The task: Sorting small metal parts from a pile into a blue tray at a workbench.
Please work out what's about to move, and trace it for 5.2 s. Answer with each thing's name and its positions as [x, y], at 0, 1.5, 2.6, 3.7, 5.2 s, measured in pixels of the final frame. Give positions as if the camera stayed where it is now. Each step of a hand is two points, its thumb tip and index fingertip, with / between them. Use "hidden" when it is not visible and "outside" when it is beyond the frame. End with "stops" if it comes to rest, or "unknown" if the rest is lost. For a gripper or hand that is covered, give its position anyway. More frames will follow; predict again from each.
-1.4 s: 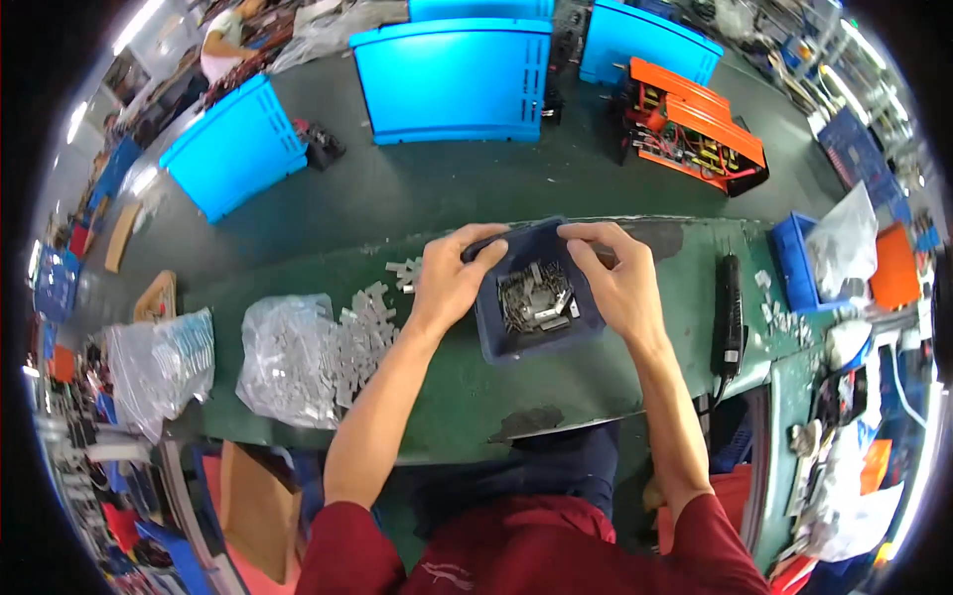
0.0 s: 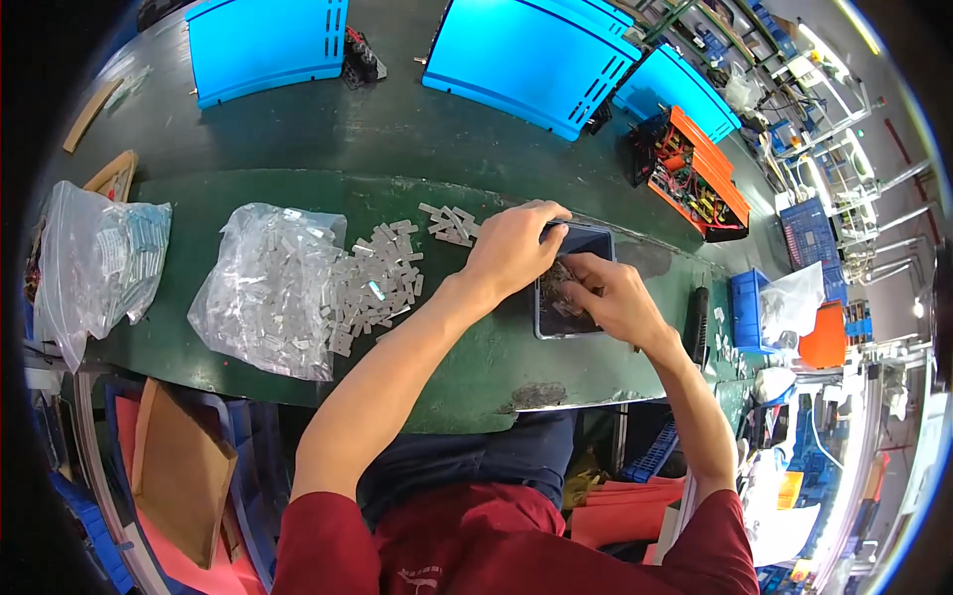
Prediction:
left hand: [561, 229]/[558, 216] [560, 206]/[579, 241] [548, 198]/[563, 228] stops
right hand: [564, 288]/[563, 268] [582, 235]/[582, 216] [585, 262]/[580, 253] [552, 292]/[551, 272] [565, 290]/[566, 275]

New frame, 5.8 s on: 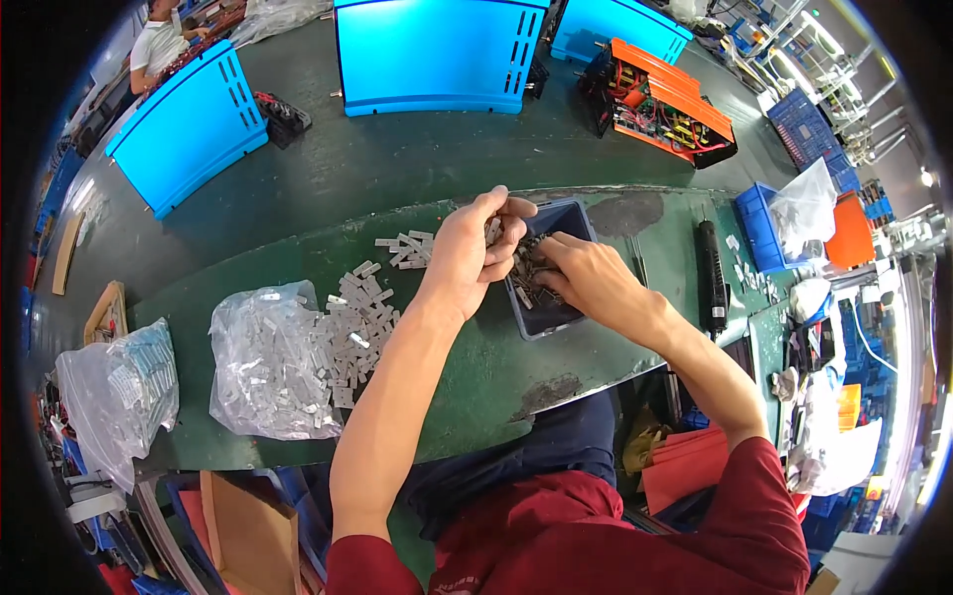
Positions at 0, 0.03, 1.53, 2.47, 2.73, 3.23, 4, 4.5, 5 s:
left hand: [498, 190]/[525, 215] [498, 190]/[525, 215] [492, 183]/[518, 206] [479, 183]/[503, 207] [483, 183]/[508, 208] unknown
right hand: [540, 279]/[548, 259] [540, 280]/[548, 260] [554, 277]/[556, 260] [543, 236]/[541, 214] [548, 291]/[544, 270] [548, 289]/[548, 277] [538, 299]/[542, 284] [544, 298]/[546, 282] [537, 296]/[536, 284]

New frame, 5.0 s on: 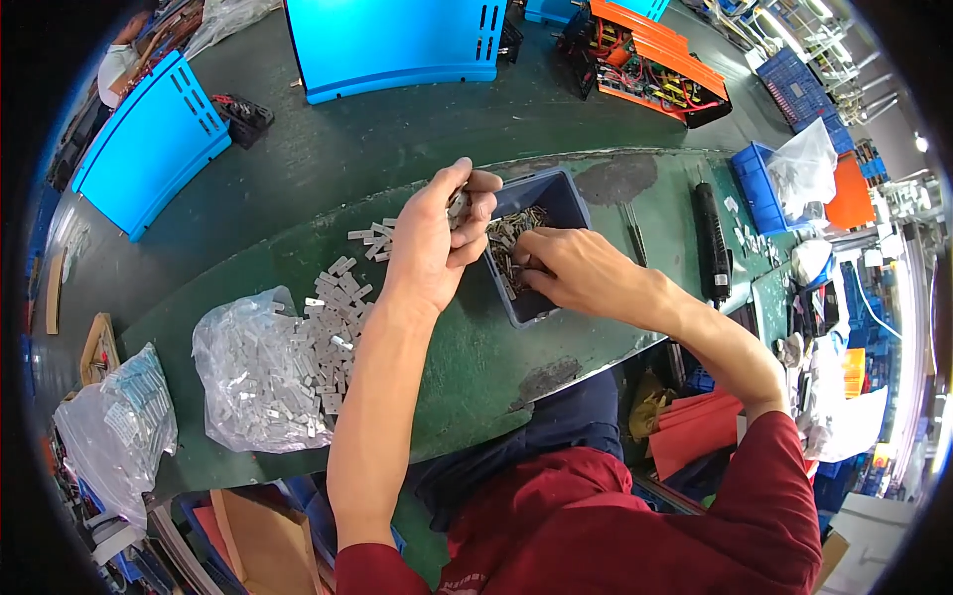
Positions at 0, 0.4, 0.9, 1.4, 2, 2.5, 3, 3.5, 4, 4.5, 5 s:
handful of small flat metal plates: [459, 205] [459, 205] [466, 208] [469, 203] [454, 205] [450, 205] [415, 194] [430, 197] [441, 203] [439, 202] [427, 205]
left hand: [463, 162]/[488, 186] [461, 160]/[493, 186] [463, 162]/[499, 189] [466, 163]/[495, 181] [453, 162]/[484, 183] [449, 160]/[481, 181] [412, 150]/[437, 162] [423, 153]/[457, 172] [437, 157]/[470, 176] [432, 155]/[465, 173] [419, 159]/[449, 180]
right hand: [527, 275]/[525, 262] [534, 272]/[534, 257] [537, 168]/[534, 160] [549, 263]/[541, 242] [540, 255]/[531, 231] [544, 255]/[531, 243] [539, 251]/[533, 234] [536, 227]/[538, 214] [527, 219]/[529, 195] [516, 246]/[519, 232] [511, 242]/[502, 226]

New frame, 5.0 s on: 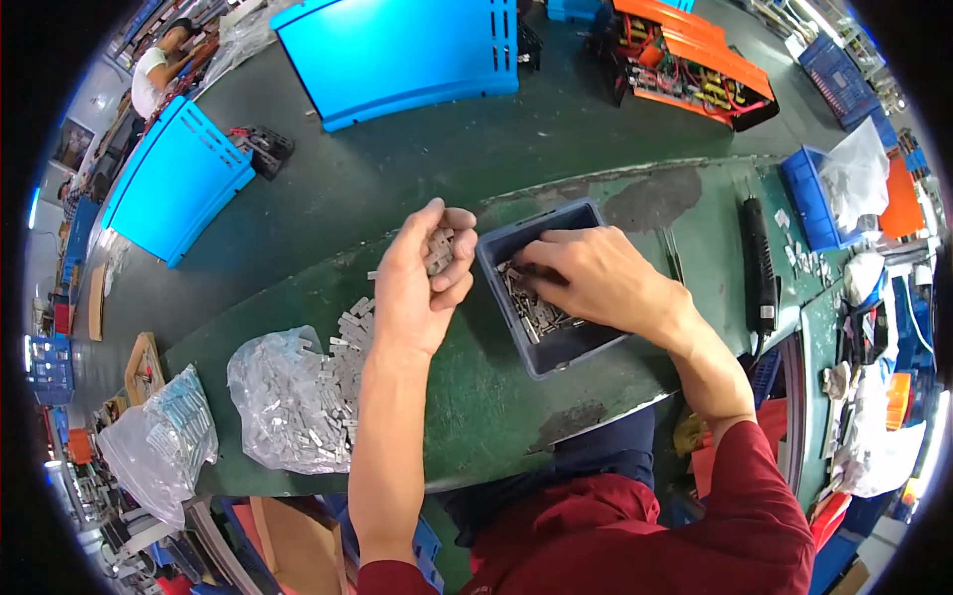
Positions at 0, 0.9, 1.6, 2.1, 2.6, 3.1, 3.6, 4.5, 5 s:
handful of small flat metal plates: [439, 250] [432, 255] [493, 271] [434, 241] hidden hidden hidden hidden hidden
left hand: [427, 201]/[462, 220] [416, 208]/[450, 228] [482, 210]/[521, 257] [420, 189]/[447, 239] [317, 331]/[330, 351] [404, 386]/[382, 348] [461, 247]/[451, 214] [487, 238]/[490, 229] [491, 238]/[491, 229]
right hand: [534, 281]/[525, 262] [529, 290]/[536, 277] [521, 281]/[517, 265] [542, 252]/[529, 237] [522, 253]/[515, 238] [524, 249]/[517, 236] [535, 276]/[533, 267] [536, 300]/[535, 288] [550, 296]/[542, 274]

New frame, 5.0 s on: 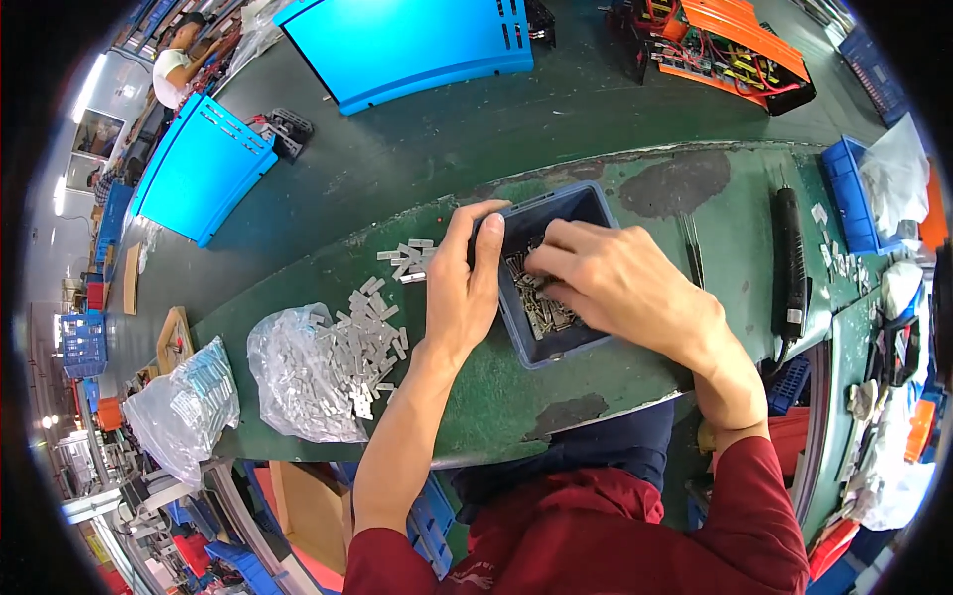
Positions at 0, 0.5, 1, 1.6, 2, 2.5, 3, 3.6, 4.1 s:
small dark blue tray of metal parts: [554, 278] [558, 282] [559, 281] [558, 284] [559, 284] [562, 280] [574, 280] [573, 275] [564, 276]
left hand: [493, 220]/[497, 210] [494, 220]/[497, 212] [496, 217]/[498, 209] [500, 217]/[500, 210] [501, 218]/[502, 208] [507, 216]/[510, 205] [530, 228]/[525, 199] [525, 220]/[514, 197] [517, 210]/[515, 194]
right hand: [556, 282]/[547, 258] [554, 274]/[547, 258] [559, 259]/[539, 242] [540, 273]/[524, 252] [536, 270]/[519, 245] [546, 266]/[531, 255] [425, 249]/[404, 236] [466, 214]/[436, 189] [580, 290]/[576, 240]

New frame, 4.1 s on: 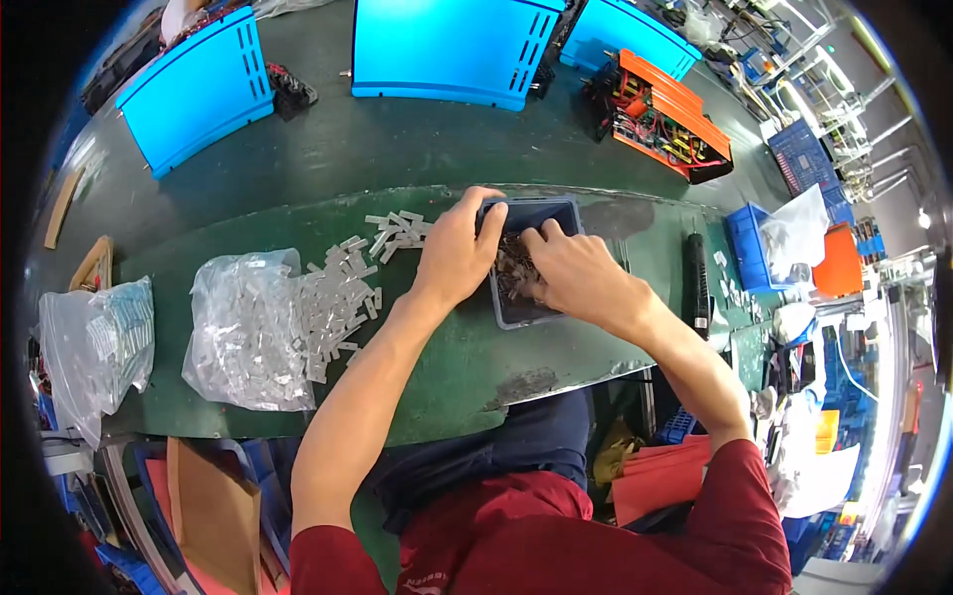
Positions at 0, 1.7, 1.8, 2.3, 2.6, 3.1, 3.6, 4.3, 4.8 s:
left hand: [500, 208]/[494, 199] [496, 209]/[488, 203] [496, 209]/[489, 204] [497, 210]/[489, 202] [496, 209]/[488, 202] [494, 227]/[491, 212] [494, 211]/[487, 202] stops
right hand: [529, 287]/[533, 245] [549, 282]/[542, 275] [549, 277]/[544, 268] [540, 285]/[539, 277] [541, 277]/[540, 269] [431, 219]/[427, 205] [538, 271]/[533, 264] [526, 270]/[526, 261] [532, 255]/[530, 244]

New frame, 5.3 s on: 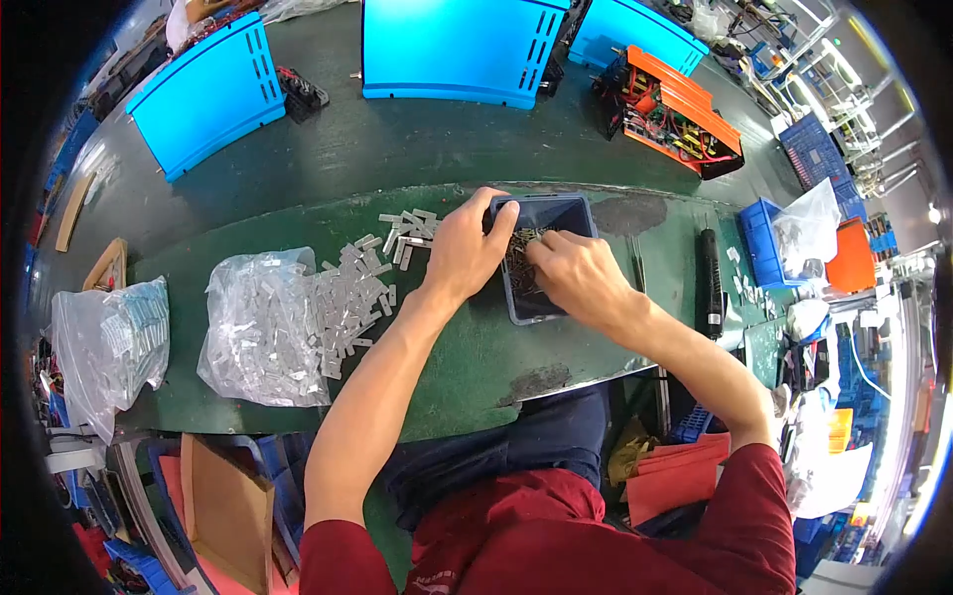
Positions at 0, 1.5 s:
left hand: [511, 206]/[501, 202] [464, 172]/[491, 198]

